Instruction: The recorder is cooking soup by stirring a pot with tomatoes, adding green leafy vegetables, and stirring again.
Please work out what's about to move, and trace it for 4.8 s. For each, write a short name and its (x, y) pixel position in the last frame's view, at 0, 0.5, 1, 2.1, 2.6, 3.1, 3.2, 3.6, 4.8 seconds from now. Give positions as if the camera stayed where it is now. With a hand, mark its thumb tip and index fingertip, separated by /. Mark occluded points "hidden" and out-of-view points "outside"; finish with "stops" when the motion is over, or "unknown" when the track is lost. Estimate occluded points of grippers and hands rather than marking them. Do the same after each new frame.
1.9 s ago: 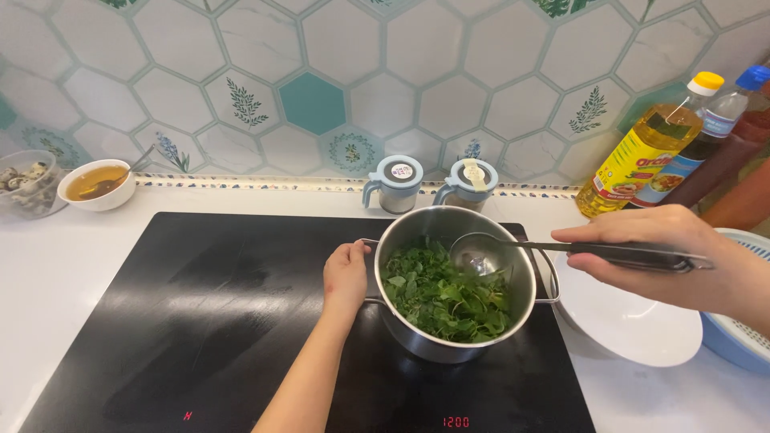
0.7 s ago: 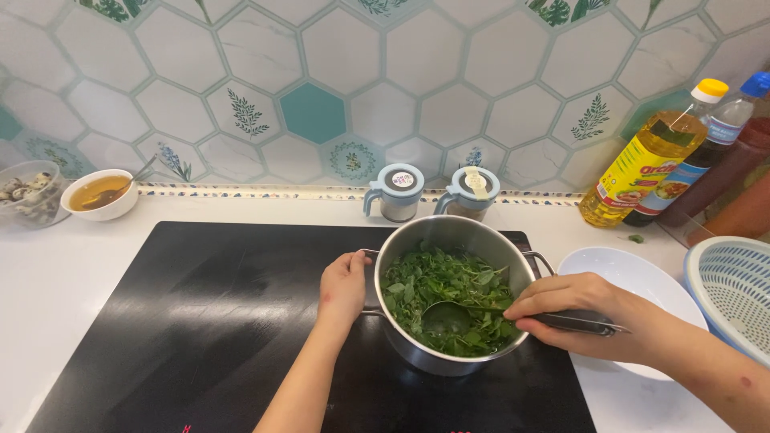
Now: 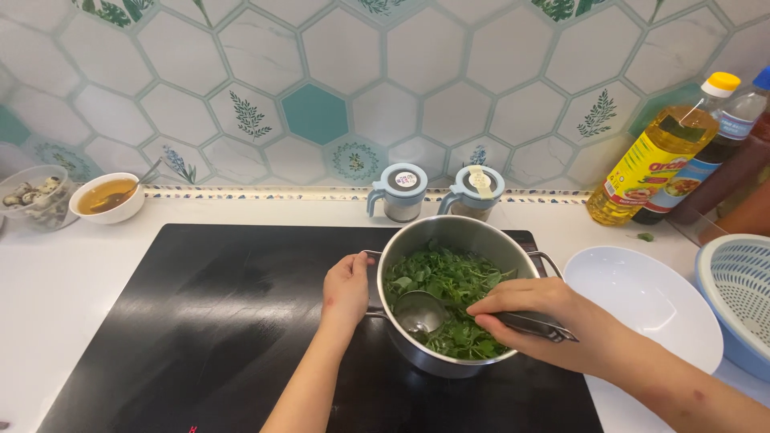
metal ladle with black handle: (484, 315) (481, 326) (466, 317) (524, 299) (500, 294) (506, 306) (512, 285) (495, 305) (509, 285)
right hand: (485, 327)/(472, 312) (508, 364)/(484, 354) (489, 349)/(463, 333) (541, 330)/(519, 314) (514, 325)/(497, 308) (520, 341)/(506, 324) (525, 321)/(509, 302) (507, 345)/(493, 321) (531, 322)/(504, 300)

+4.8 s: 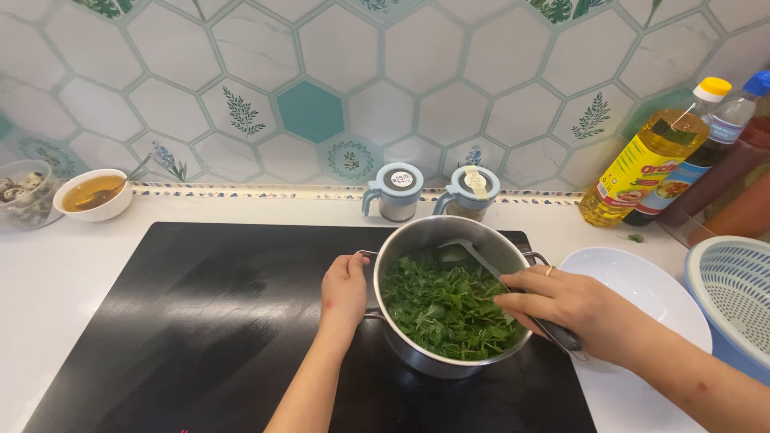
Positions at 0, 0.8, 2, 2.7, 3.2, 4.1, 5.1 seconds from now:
metal ladle with black handle: (508, 285) (533, 249) (487, 285) (523, 299) (527, 300) (526, 317) (497, 283)
right hand: (530, 322)/(503, 300) (530, 213)/(530, 233) (488, 307)/(471, 290) (530, 324)/(516, 313) (544, 329)/(522, 314) (545, 349)/(521, 333) (516, 315)/(497, 298)

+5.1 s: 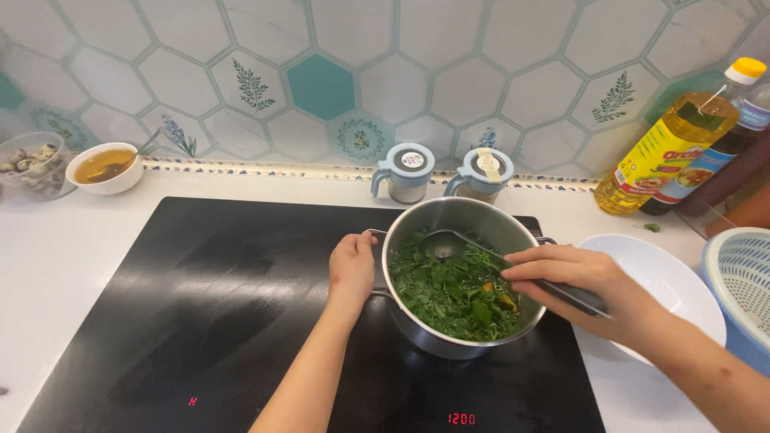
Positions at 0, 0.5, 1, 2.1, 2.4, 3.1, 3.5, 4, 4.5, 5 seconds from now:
metal ladle with black handle: (510, 263) (531, 264) (501, 289) (500, 321) (492, 291) (514, 296) (481, 274) (472, 287) (471, 295) (476, 262)
right hand: (529, 296)/(510, 278) (552, 302)/(530, 284) (525, 325)/(504, 308) (516, 344)/(497, 329) (511, 328)/(488, 304) (526, 324)/(507, 307) (493, 303)/(478, 286) (482, 316)/(467, 298) (498, 331)/(472, 313) (494, 304)/(470, 284)

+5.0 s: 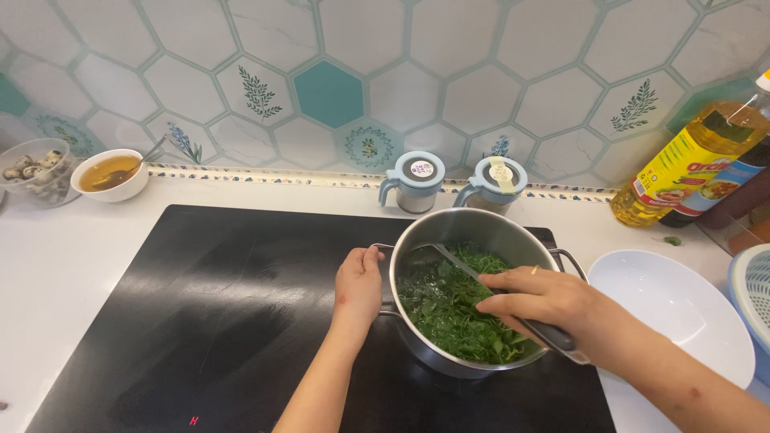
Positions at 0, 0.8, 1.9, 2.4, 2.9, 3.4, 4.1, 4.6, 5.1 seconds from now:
metal ladle with black handle: (491, 286) (498, 306) (531, 294) (545, 314) (573, 333) (571, 336) (586, 302) (518, 321) (572, 314)
right hand: (511, 332)/(485, 310) (508, 342)/(494, 321) (544, 324)/(525, 298) (575, 352)/(540, 329) (597, 366)/(564, 355) (597, 362)/(562, 342) (612, 326)/(580, 323) (536, 355)/(511, 341) (593, 335)/(560, 323)

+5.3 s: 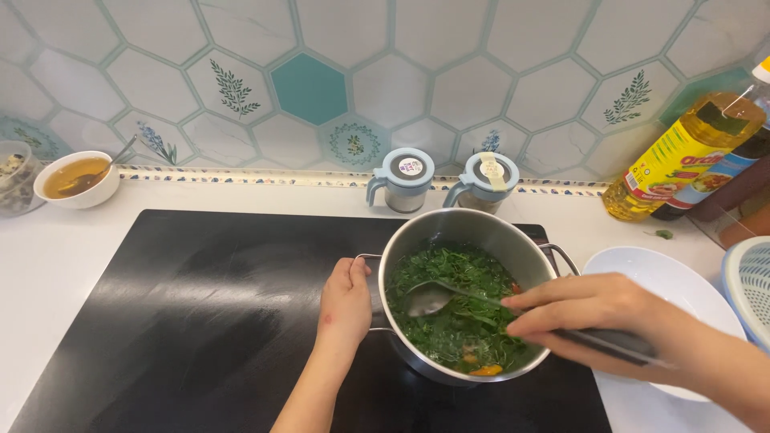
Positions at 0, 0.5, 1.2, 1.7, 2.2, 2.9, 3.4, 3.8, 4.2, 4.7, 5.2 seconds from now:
metal ladle with black handle: (527, 314) (600, 304) (558, 351) (556, 345) (572, 339) (567, 316) (537, 303) (509, 301) (544, 273) (528, 325) (535, 336)
right hand: (542, 349)/(514, 336) (616, 331)/(594, 326) (576, 371)/(551, 362) (573, 368)/(551, 358) (629, 381)/(570, 353) (583, 354)/(560, 332) (535, 342)/(532, 329) (493, 322)/(502, 316) (529, 275)/(533, 268) (547, 366)/(534, 352) (555, 384)/(538, 361)

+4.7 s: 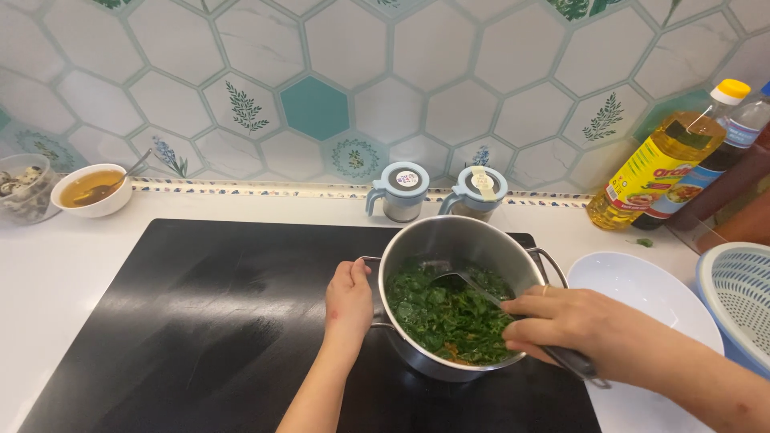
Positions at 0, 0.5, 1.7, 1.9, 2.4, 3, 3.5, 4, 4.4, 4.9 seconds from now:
metal ladle with black handle: (515, 314) (522, 324) (524, 343) (511, 317) (487, 323) (490, 329) (483, 321) (522, 305) (509, 320) (514, 314)
right hand: (533, 350)/(521, 337) (541, 366)/(525, 346) (525, 370)/(515, 356) (518, 351)/(508, 336) (510, 358)/(484, 335) (501, 361)/(484, 345) (498, 354)/(479, 336) (525, 339)/(509, 318) (519, 352)/(503, 332) (527, 345)/(510, 324)

